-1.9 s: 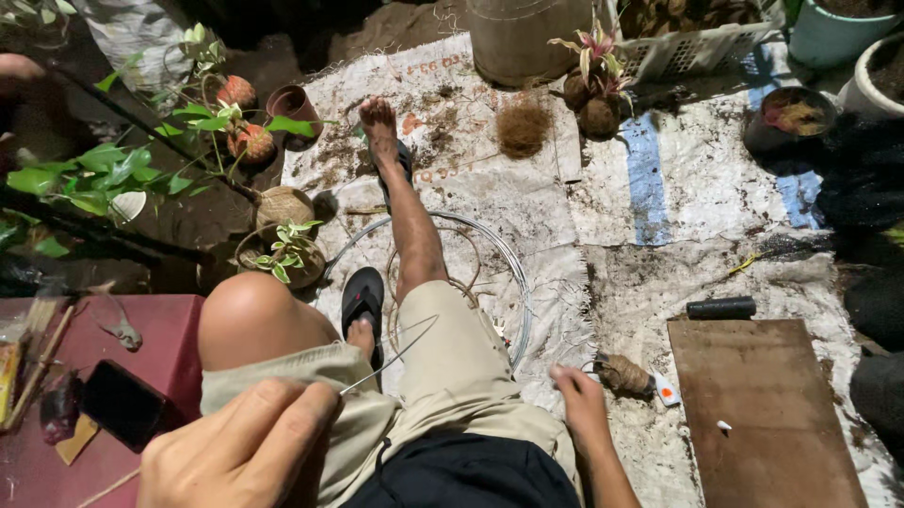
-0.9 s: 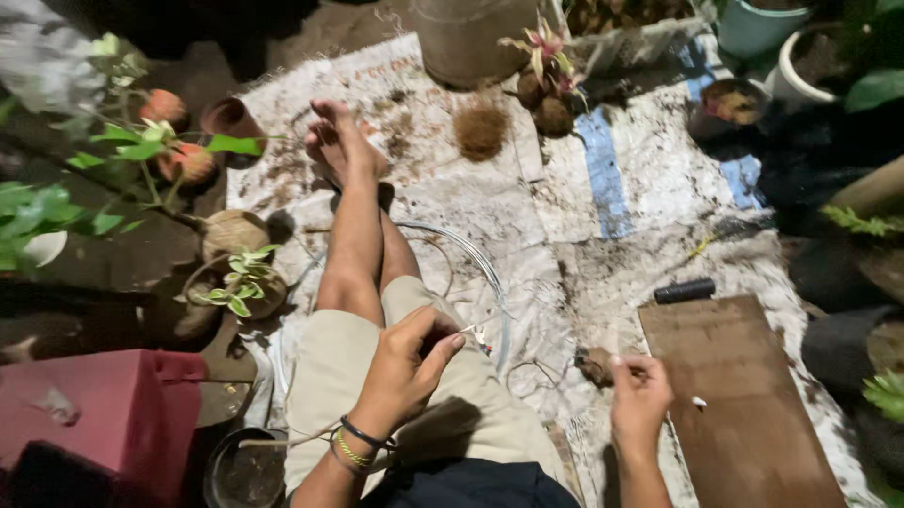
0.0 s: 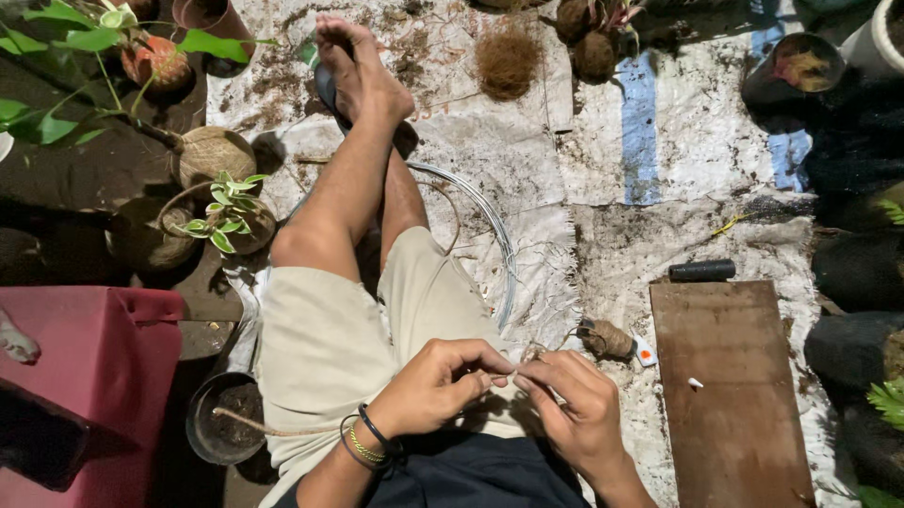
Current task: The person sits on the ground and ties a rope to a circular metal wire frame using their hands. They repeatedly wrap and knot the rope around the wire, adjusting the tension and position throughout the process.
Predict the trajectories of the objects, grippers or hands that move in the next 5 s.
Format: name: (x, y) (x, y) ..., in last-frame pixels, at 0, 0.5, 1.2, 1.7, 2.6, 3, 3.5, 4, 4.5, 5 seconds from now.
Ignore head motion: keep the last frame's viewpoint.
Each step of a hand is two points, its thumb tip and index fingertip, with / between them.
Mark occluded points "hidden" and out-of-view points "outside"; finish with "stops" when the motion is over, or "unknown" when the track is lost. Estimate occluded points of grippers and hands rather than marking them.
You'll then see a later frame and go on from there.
curved metal wire, partly twine-wrapped: (494, 375) (495, 370) (478, 373) (465, 389) (479, 391) (472, 388) (473, 388) (459, 385) (443, 389) (442, 389)
length of jute twine: (525, 360) (519, 345) (498, 353) (490, 369) (489, 372) (480, 367) (476, 368) (463, 372) stops
left hand: (488, 378)/(509, 372) (492, 372)/(499, 366) (464, 361)/(478, 359) (462, 367)/(471, 396) (477, 395)/(469, 406) (466, 379)/(465, 404) (483, 389)/(480, 414) (446, 394)/(445, 386) (447, 403)/(463, 383) (435, 364)/(456, 401)
right hand: (520, 382)/(524, 367) (519, 369)/(525, 365) (496, 381)/(501, 370) (489, 395)/(493, 385) (494, 393)/(499, 385) (487, 390)/(491, 381) (486, 395)/(490, 383) (477, 392)/(482, 385) stops

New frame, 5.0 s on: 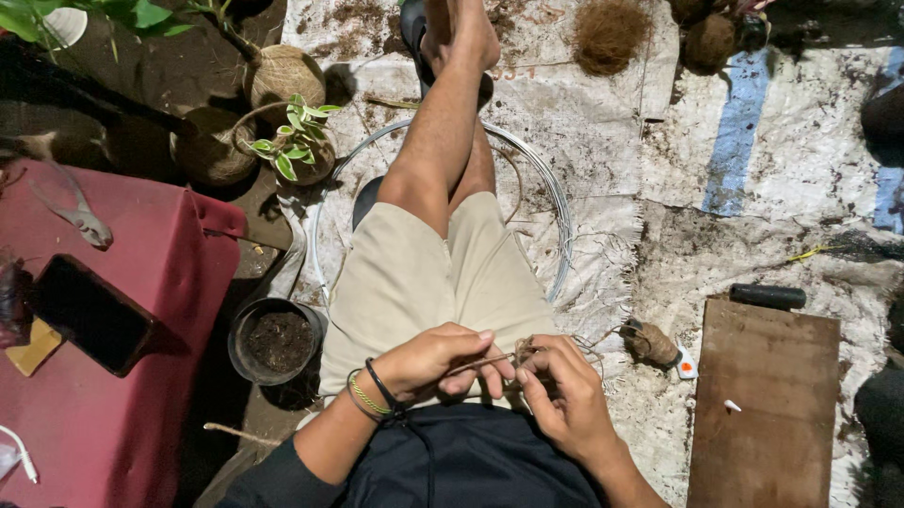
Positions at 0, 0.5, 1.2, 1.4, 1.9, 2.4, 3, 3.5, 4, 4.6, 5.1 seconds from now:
curved metal wire, partly twine-wrapped: (487, 361) (500, 359) (502, 358) (503, 357) (511, 352) (513, 349) (508, 354) (509, 351) (511, 346) stops
left hand: (484, 335)/(499, 376) (494, 358)/(489, 374) (497, 363)/(496, 378) (500, 364)/(495, 374) (497, 360)/(508, 357) (495, 357)/(506, 353) (494, 357)/(507, 354) (503, 362)/(507, 365) (496, 353)/(502, 353) stops
right hand: (523, 371)/(530, 367) (523, 368)/(529, 363) (522, 375)/(527, 372) (523, 377)/(528, 375) (535, 377)/(548, 348) (548, 363)/(545, 349) (524, 365)/(526, 353) (520, 363)/(517, 344) (527, 373)/(549, 352) (507, 372)/(515, 329) (505, 372)/(507, 337)

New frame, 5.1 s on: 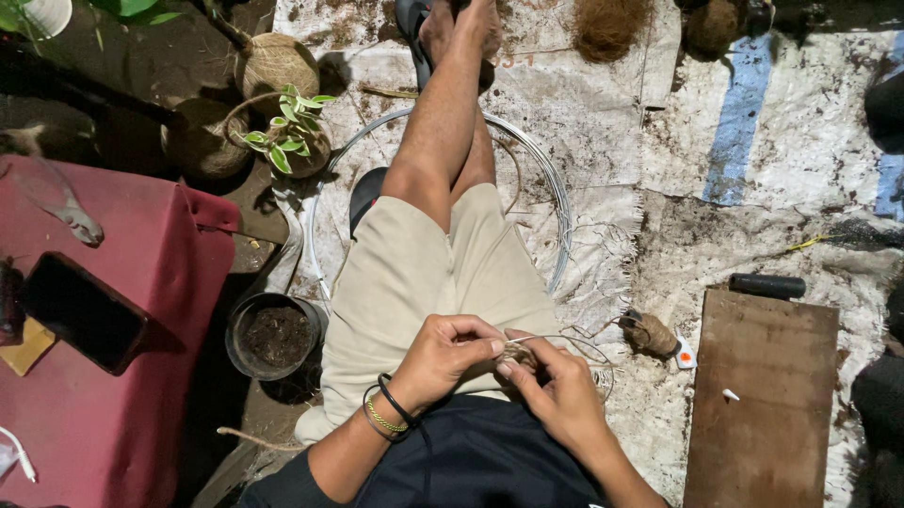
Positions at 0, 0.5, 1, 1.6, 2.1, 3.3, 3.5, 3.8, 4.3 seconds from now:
length of jute twine: (516, 353) (495, 365) (507, 363) (522, 350) (526, 335) (539, 319) stops
right hand: (505, 369)/(508, 334) (514, 397)/(513, 381) (513, 388)/(520, 373) (539, 369)/(544, 361) (502, 364)/(503, 351) (506, 363)/(508, 337) (511, 361)/(509, 345) stops

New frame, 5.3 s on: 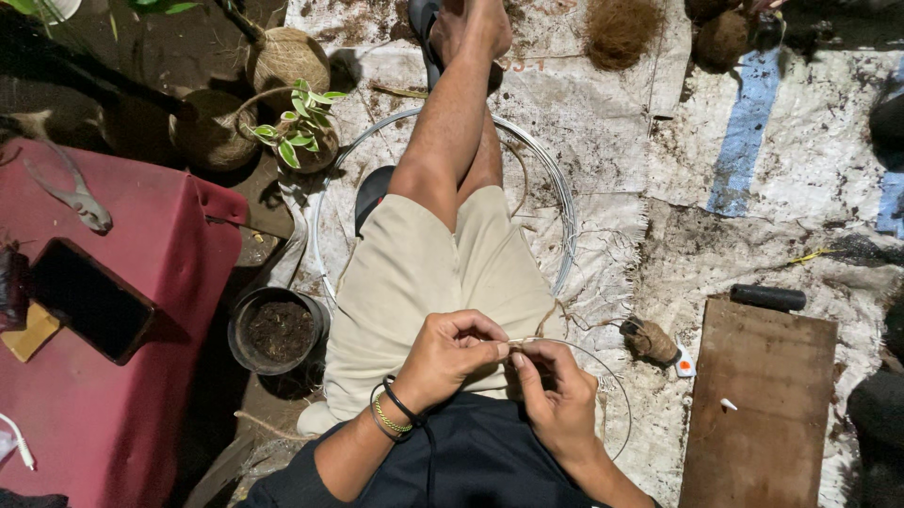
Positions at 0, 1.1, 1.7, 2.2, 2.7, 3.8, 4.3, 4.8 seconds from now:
curved metal wire, partly twine-wrapped: (514, 341) (512, 335) (511, 337) (526, 359) (524, 361) (504, 336) (508, 331) (514, 331)
length of jute twine: (540, 325) (537, 323) (537, 323) (529, 352) (528, 357) (510, 339) (522, 322) (531, 325)
left hand: (502, 347)/(504, 344) (497, 340)/(499, 333) (500, 342)/(500, 337) (508, 363)/(511, 358) (512, 365)/(511, 361) (499, 343)/(498, 336) (499, 336)/(506, 328) (498, 339)/(506, 331)
right hand: (520, 359)/(522, 347) (511, 352)/(514, 342) (513, 349)/(515, 340) (540, 319)/(519, 321) (529, 350)/(536, 361) (525, 354)/(513, 336) (513, 345)/(514, 332) (511, 368)/(527, 346)

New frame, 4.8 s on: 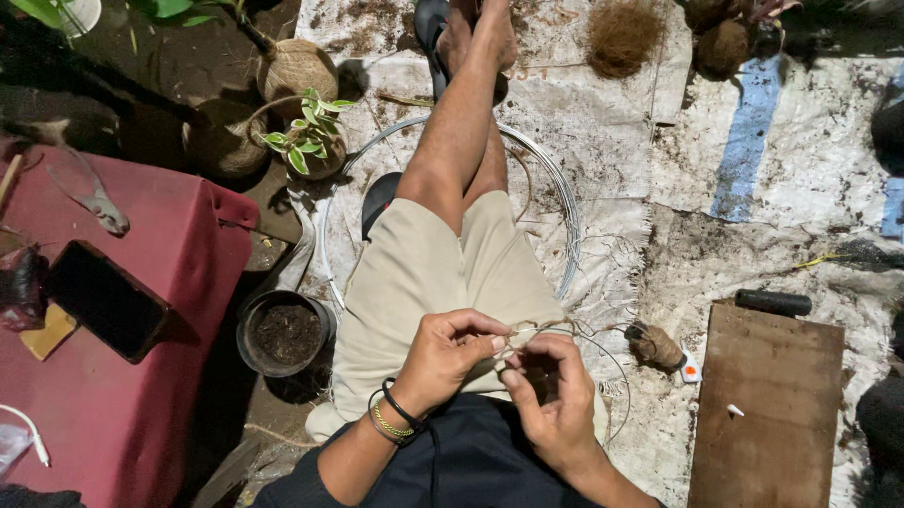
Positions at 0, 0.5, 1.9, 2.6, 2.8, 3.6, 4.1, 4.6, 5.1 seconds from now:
length of jute twine: (531, 327) (532, 330) (535, 329) (539, 323) (534, 322) (517, 339) (519, 337) (522, 340) (539, 319)
right hand: (511, 369)/(527, 348) (515, 358)/(517, 352) (515, 362)/(519, 357) (515, 358)/(517, 353) (512, 358)/(513, 354) (515, 337)/(513, 331) (523, 340)/(517, 328) (520, 338)/(513, 325) (531, 403)/(525, 385)

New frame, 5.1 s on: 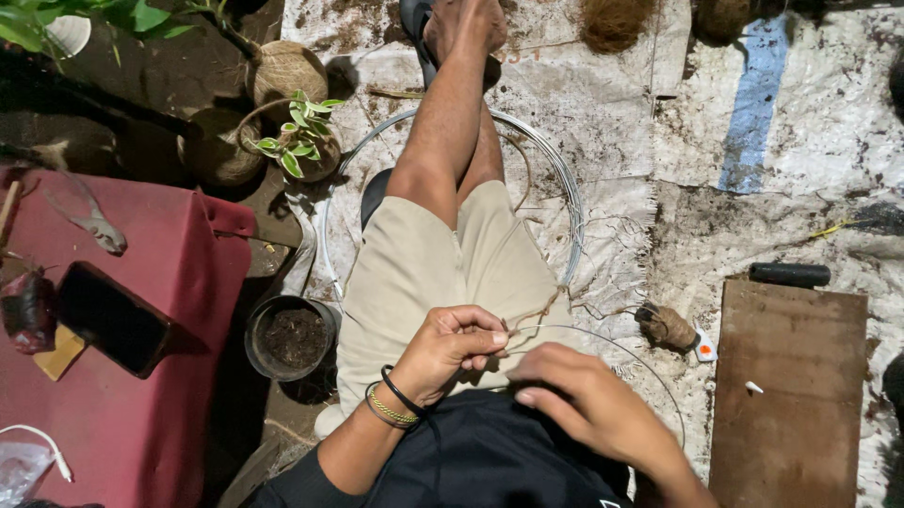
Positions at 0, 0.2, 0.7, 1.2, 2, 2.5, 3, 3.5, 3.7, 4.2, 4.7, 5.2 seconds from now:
length of jute twine: (534, 313) (536, 313) (525, 315) (518, 339) (525, 348) (526, 342) (531, 303) (540, 310) (543, 309) (537, 308) stops
right hand: (528, 400)/(521, 382) (579, 334)/(572, 311) (537, 321)/(523, 301) (530, 363)/(523, 336) (554, 390)/(539, 369) (536, 382)/(541, 363) (544, 293)/(547, 270) (511, 347)/(513, 324) (509, 338)/(509, 328) (510, 340)/(515, 336) (512, 344)/(515, 342) (511, 347)/(515, 343)

